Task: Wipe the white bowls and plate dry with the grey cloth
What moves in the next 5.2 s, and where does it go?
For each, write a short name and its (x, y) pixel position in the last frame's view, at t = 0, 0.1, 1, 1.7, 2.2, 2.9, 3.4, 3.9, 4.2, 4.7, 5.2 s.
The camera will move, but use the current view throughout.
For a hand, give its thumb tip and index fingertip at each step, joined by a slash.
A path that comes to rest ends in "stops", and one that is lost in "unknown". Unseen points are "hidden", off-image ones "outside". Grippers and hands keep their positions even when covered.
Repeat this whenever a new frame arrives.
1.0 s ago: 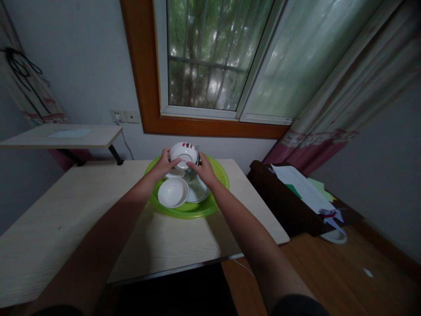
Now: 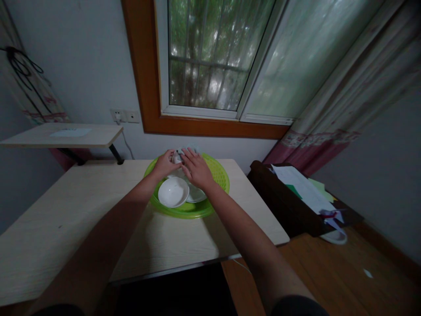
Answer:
grey cloth: (180, 155) (179, 155) (181, 152) (191, 150) (196, 149) (189, 150) (198, 154) (194, 151) (180, 155) (187, 153) (178, 159)
left hand: (181, 164)/(177, 152) (181, 164)/(177, 152) (181, 163)/(176, 150) (183, 164)/(178, 151) (184, 165)/(178, 151) (179, 157)/(172, 152) (180, 156)/(181, 155) (177, 153)/(181, 151) (171, 150)/(178, 149) (171, 149)/(178, 149) (177, 154)/(178, 155)
right hand: (182, 167)/(178, 155) (181, 168)/(177, 156) (182, 167)/(177, 155) (187, 163)/(185, 151) (195, 157)/(193, 148) (190, 161)/(188, 148) (187, 162)/(195, 147) (191, 160)/(191, 148) (186, 170)/(177, 159) (192, 163)/(185, 152) (185, 170)/(177, 161)

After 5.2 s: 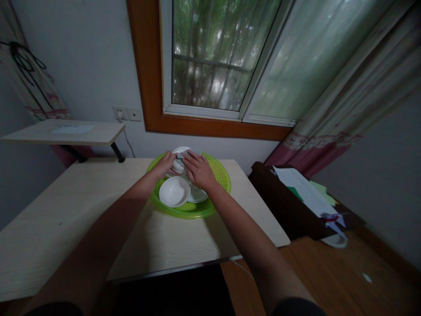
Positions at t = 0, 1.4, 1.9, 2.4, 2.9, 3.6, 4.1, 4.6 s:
white bowl with red pattern: (181, 158) (190, 156) (184, 160) (183, 158) (182, 156) (185, 160) stops
grey cloth: (180, 158) (205, 162) (193, 158) (187, 156) (190, 159) (193, 158) (182, 164) (188, 160)
left hand: (179, 153)/(180, 154) (185, 164)/(181, 147) (175, 147)/(183, 150) unknown
right hand: (187, 170)/(179, 160) (189, 165)/(200, 152) (190, 168)/(190, 154) (187, 169)/(184, 159) (194, 160)/(196, 151) (199, 159)/(200, 156) (180, 177)/(177, 174) (181, 178)/(185, 166)

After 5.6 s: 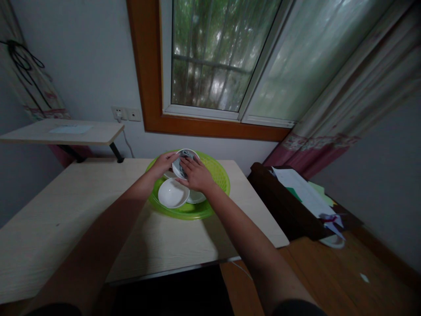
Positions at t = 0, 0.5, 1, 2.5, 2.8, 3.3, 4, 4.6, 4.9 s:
white bowl with red pattern: (185, 163) (184, 158) (182, 158) (187, 162) (184, 160) (178, 152) (172, 157) (170, 165) (171, 167)
grey cloth: (186, 160) (186, 166) (184, 165) (183, 161) (186, 164) (191, 165) (193, 174) (200, 197) (203, 198)
left hand: (181, 155)/(182, 156) (175, 153)/(176, 150) (175, 152)/(175, 149) (178, 155)/(179, 155) (176, 153)/(177, 152) (168, 150)/(169, 148) (163, 153)/(165, 156) (165, 155)/(163, 158) (165, 157)/(163, 159)
right hand: (176, 180)/(179, 163) (181, 176)/(186, 171) (177, 179)/(181, 173) (177, 184)/(174, 169) (179, 180)/(178, 173) (192, 169)/(190, 166) (186, 169)/(190, 173) (185, 186)/(190, 187) (190, 187)/(192, 188)

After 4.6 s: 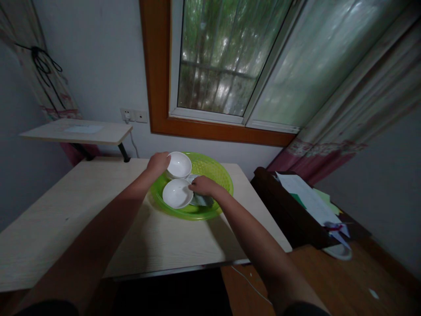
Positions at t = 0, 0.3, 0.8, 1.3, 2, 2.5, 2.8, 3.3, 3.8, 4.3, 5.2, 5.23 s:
white bowl with red pattern: (178, 165) (179, 167) (172, 173) stops
white bowl: (178, 194) (181, 195) (193, 180) (195, 165) (188, 163) stops
grey cloth: (203, 198) (206, 200) (214, 191) (208, 180) (202, 153) (183, 164) (182, 164) (185, 160) (186, 163) (184, 163) stops
left hand: (170, 156)/(168, 159) (170, 158)/(168, 160) (172, 158)/(171, 155) (187, 154)/(191, 159) (180, 153)/(184, 157) (176, 151)/(180, 154) (177, 151)/(180, 154) (178, 153)/(181, 155) stops
right hand: (189, 187)/(193, 188) (194, 188)/(195, 189) (206, 176)/(206, 181) (206, 163)/(205, 169) (209, 146)/(211, 147) (190, 167)/(188, 168) (181, 175)/(181, 172) (175, 183)/(176, 165) (179, 178)/(188, 170) (180, 181)/(177, 173) stops

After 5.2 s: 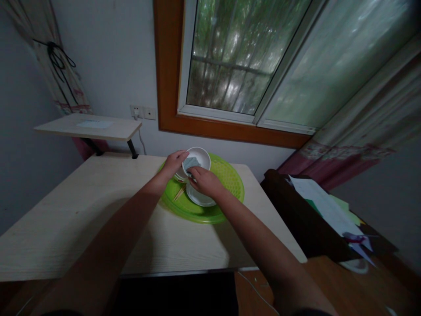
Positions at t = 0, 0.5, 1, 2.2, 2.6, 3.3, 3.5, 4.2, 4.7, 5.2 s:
grey cloth: (191, 164) (197, 156) (193, 164) (191, 163) (198, 158) (193, 161) (197, 157) (191, 163) (197, 163) (190, 162)
right hand: (191, 179)/(188, 172) (189, 177)/(192, 159) (191, 178)/(189, 174) (190, 182)/(185, 169) (191, 178)/(194, 160) (187, 183)/(186, 165) (189, 179)/(190, 160) (190, 179)/(186, 169) (193, 175)/(195, 167) (190, 180)/(187, 168)

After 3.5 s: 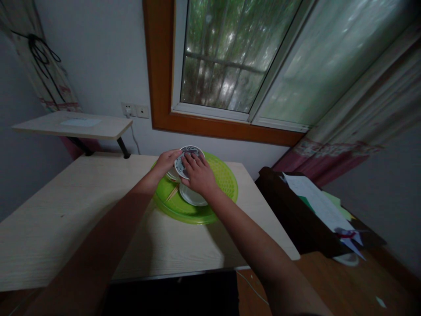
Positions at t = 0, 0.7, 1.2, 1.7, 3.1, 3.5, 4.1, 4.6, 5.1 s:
grey cloth: (189, 155) (184, 162) (190, 161) (183, 161) (186, 162) (191, 157) (186, 165) (182, 166) (189, 159)
right hand: (182, 178)/(182, 159) (183, 178)/(178, 168) (186, 174)/(188, 166) (183, 179)/(179, 167) (180, 184)/(179, 172) (184, 184)/(183, 166) (190, 178)/(187, 174) (181, 181)/(178, 169) (184, 174)/(189, 166)

